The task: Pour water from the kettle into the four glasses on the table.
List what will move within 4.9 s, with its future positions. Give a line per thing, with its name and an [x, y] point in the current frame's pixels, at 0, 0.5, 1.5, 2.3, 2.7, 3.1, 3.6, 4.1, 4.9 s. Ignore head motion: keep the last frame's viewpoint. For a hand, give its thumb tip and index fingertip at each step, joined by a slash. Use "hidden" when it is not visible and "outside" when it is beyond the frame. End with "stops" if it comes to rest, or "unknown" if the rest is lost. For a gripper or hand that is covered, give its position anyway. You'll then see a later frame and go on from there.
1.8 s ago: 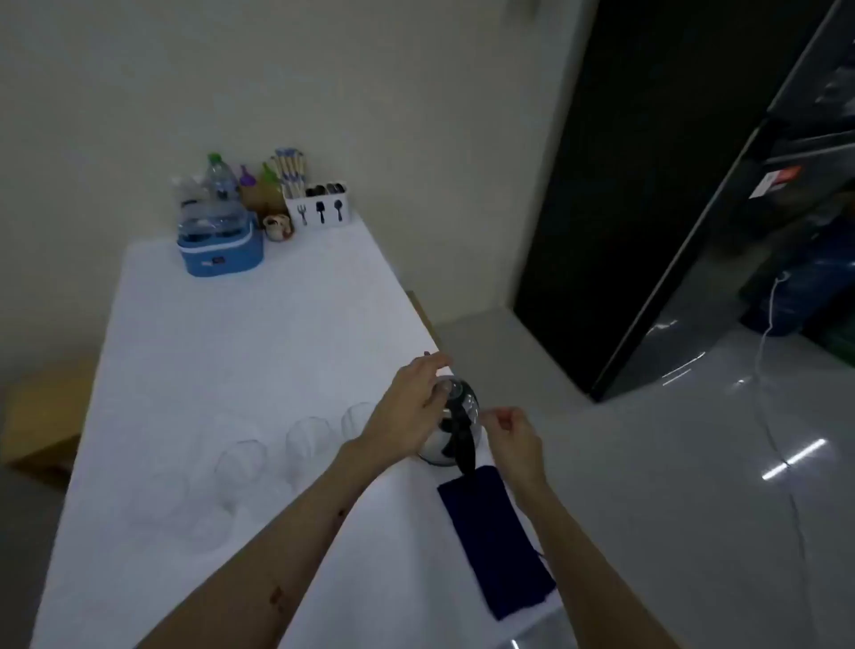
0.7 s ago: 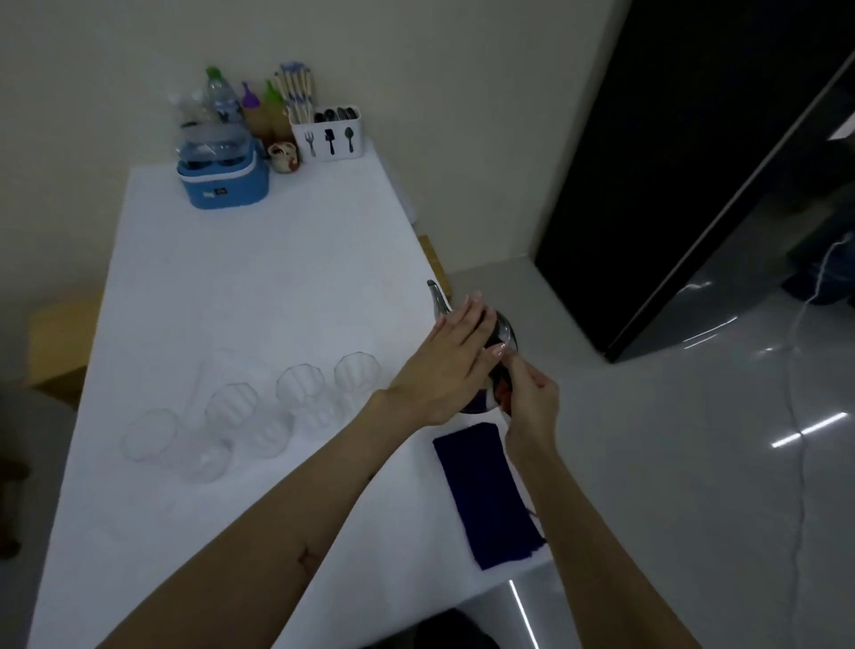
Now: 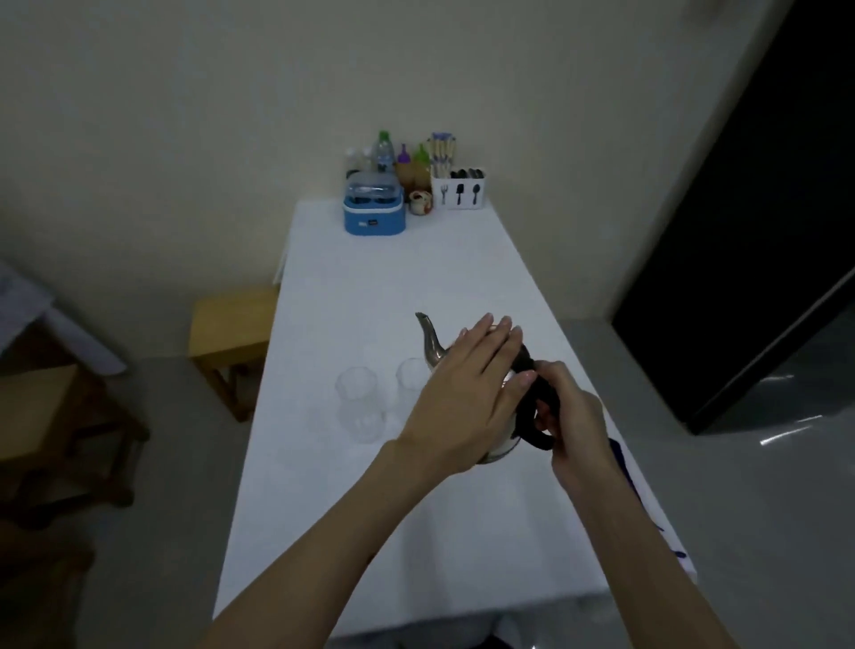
steel kettle with black handle: [490, 405] [431, 439] [445, 437] [451, 433] [449, 434] [448, 435] [445, 435] [444, 438] [429, 433]
left hand: [526, 369]/[518, 325] [424, 395]/[416, 357] [426, 391]/[419, 353] [429, 387]/[422, 351] [428, 386]/[420, 350] [429, 388]/[419, 351] [426, 387]/[416, 352] [425, 390]/[417, 355] [435, 390]/[429, 349]
right hand: [531, 365]/[516, 376] [431, 374]/[436, 408] [435, 368]/[446, 403] [439, 363]/[450, 397] [438, 364]/[447, 395] [437, 368]/[447, 398] [432, 368]/[443, 396] [432, 372]/[441, 401] [440, 390]/[449, 415]

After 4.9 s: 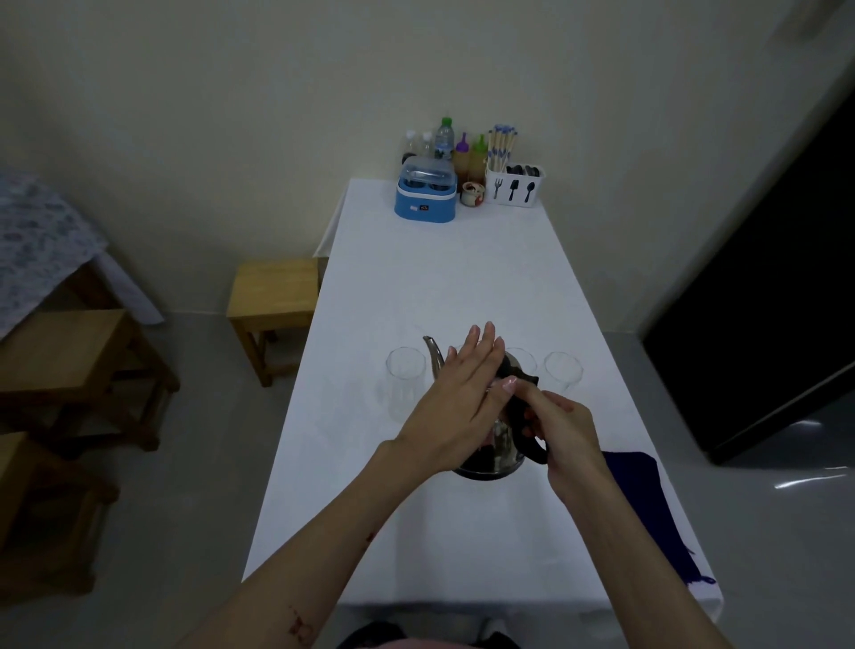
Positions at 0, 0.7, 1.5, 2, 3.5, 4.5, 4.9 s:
steel kettle with black handle: [494, 420] [580, 421] [598, 407] [594, 400] [590, 402] [589, 402] [585, 408]
left hand: [508, 378]/[501, 338] [574, 377]/[554, 338] [582, 371]/[558, 332] [576, 366]/[552, 328] stops
right hand: [508, 380]/[514, 405] [570, 368]/[573, 388] [588, 341]/[593, 377] [583, 334]/[587, 370] [574, 336]/[585, 373] [573, 334]/[583, 372] [581, 342]/[581, 376]

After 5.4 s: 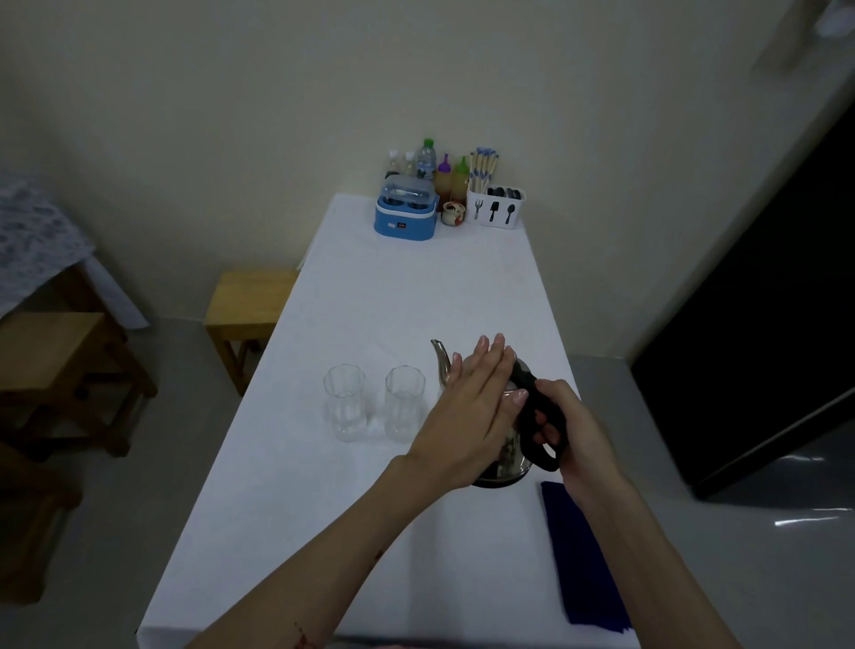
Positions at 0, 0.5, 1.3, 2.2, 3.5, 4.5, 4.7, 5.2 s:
steel kettle with black handle: [501, 424] [559, 442] [578, 437] [569, 430] [565, 429] [564, 430] [563, 430] [550, 441]
left hand: [521, 391]/[511, 347] [545, 407]/[532, 364] [551, 400]/[535, 356] [539, 394]/[526, 352] [534, 393]/[520, 354] [535, 395]/[520, 357] [537, 396]/[521, 358] [546, 402]/[537, 364]
right hand: [534, 383]/[530, 407] [558, 383]/[559, 412] [561, 368]/[568, 401] [550, 362]/[560, 397] [546, 362]/[557, 398] [547, 365]/[556, 400] [547, 364]/[555, 401] [560, 386]/[558, 413]

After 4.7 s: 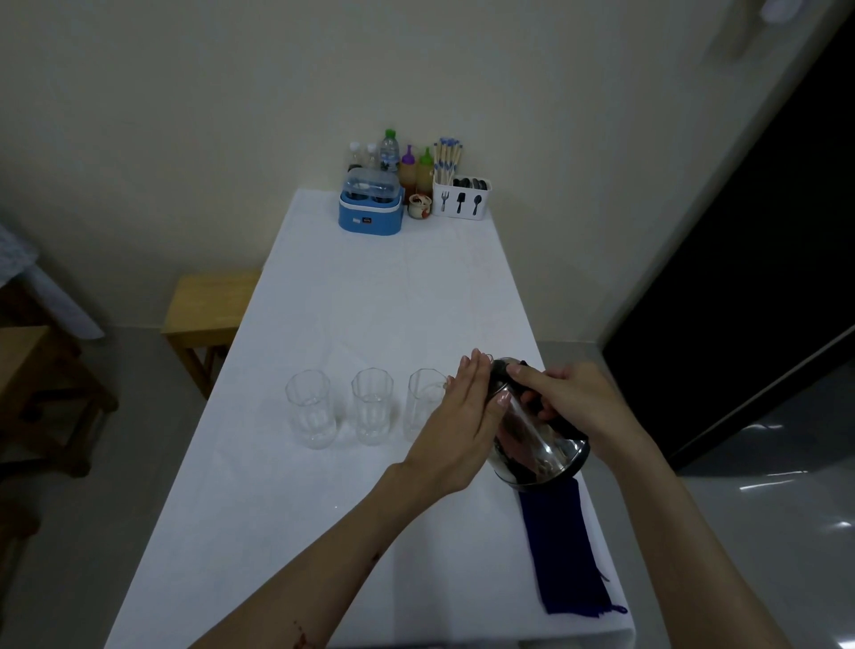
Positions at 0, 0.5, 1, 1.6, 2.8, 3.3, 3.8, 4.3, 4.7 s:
steel kettle with black handle: [529, 428] [517, 440] [551, 431] [584, 440] [587, 433] [586, 435] [587, 435] [586, 429] [583, 429]
left hand: [501, 395]/[485, 356] [511, 401]/[501, 361] [564, 397]/[547, 354] [562, 404]/[544, 365] [556, 391]/[537, 354] [550, 394]/[536, 355] [551, 397]/[535, 356] [551, 392]/[532, 351] [545, 392]/[530, 353]
right hand: [510, 362]/[520, 399] [525, 383]/[524, 410] [578, 384]/[567, 407] [569, 374]/[577, 404] [562, 360]/[576, 395] [561, 362]/[577, 399] [560, 361]/[575, 398] [556, 359]/[572, 394] [553, 359]/[572, 393]

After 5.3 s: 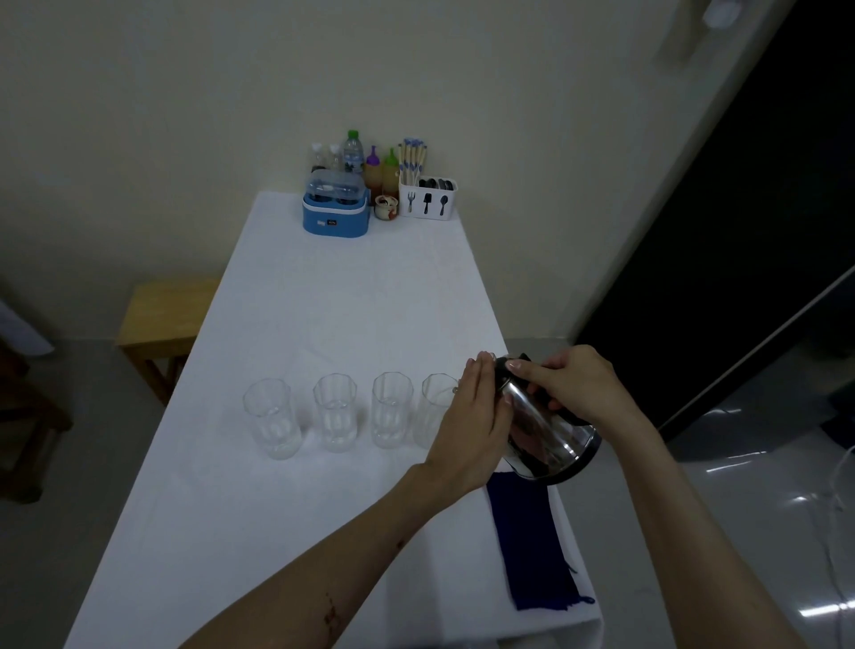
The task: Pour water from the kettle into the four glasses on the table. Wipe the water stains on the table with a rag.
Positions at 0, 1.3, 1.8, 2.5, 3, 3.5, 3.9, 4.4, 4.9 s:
steel kettle with black handle: [540, 426] [540, 421] [538, 419] [537, 422] [533, 443] [532, 413] [515, 412] [508, 407] [508, 407]
dark blue rag: [532, 541] [532, 541] [532, 541] [532, 541] [532, 541] [532, 541] [532, 541] [532, 541] [492, 510]
left hand: [504, 391]/[487, 352] [498, 389]/[485, 347] [495, 389]/[481, 346] [492, 393]/[481, 349] [523, 409]/[522, 368] [549, 402]/[549, 374] [534, 403]/[529, 376] [512, 428]/[521, 396] [389, 566]/[391, 530]
right hand: [507, 358]/[527, 392] [506, 357]/[527, 387] [505, 357]/[524, 384] [501, 359]/[520, 390] [554, 387]/[548, 420] [575, 410]/[557, 427] [551, 412]/[533, 421] [537, 463]/[543, 463] [484, 526]/[486, 493]

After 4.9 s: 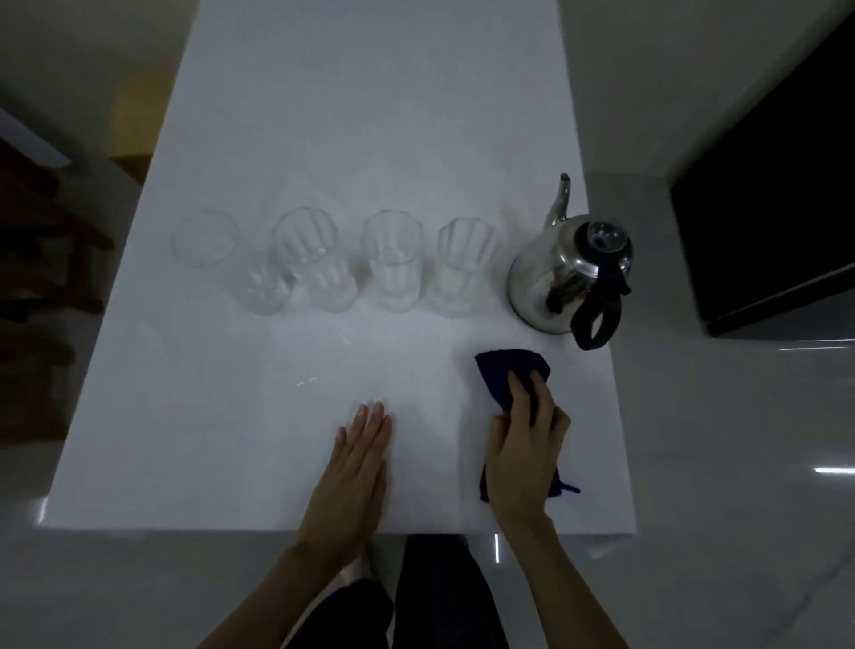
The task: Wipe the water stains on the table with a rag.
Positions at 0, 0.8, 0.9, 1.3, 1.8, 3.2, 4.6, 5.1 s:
dark blue rag: [520, 408] [446, 441] [483, 429] [384, 385] [443, 399] [298, 376] [265, 385] [342, 403]
left hand: [380, 455]/[387, 414] [338, 480]/[328, 436] [339, 481]/[328, 436] [333, 487]/[310, 441] [328, 499]/[308, 450] [154, 426]/[128, 393] [149, 427]/[126, 394] [147, 428]/[126, 395]
right hand: [506, 419]/[516, 383] [438, 435]/[444, 395] [473, 420]/[486, 387] [373, 382]/[378, 346] [429, 383]/[446, 351] [300, 376]/[305, 341] [263, 375]/[261, 342] [345, 394]/[340, 358]

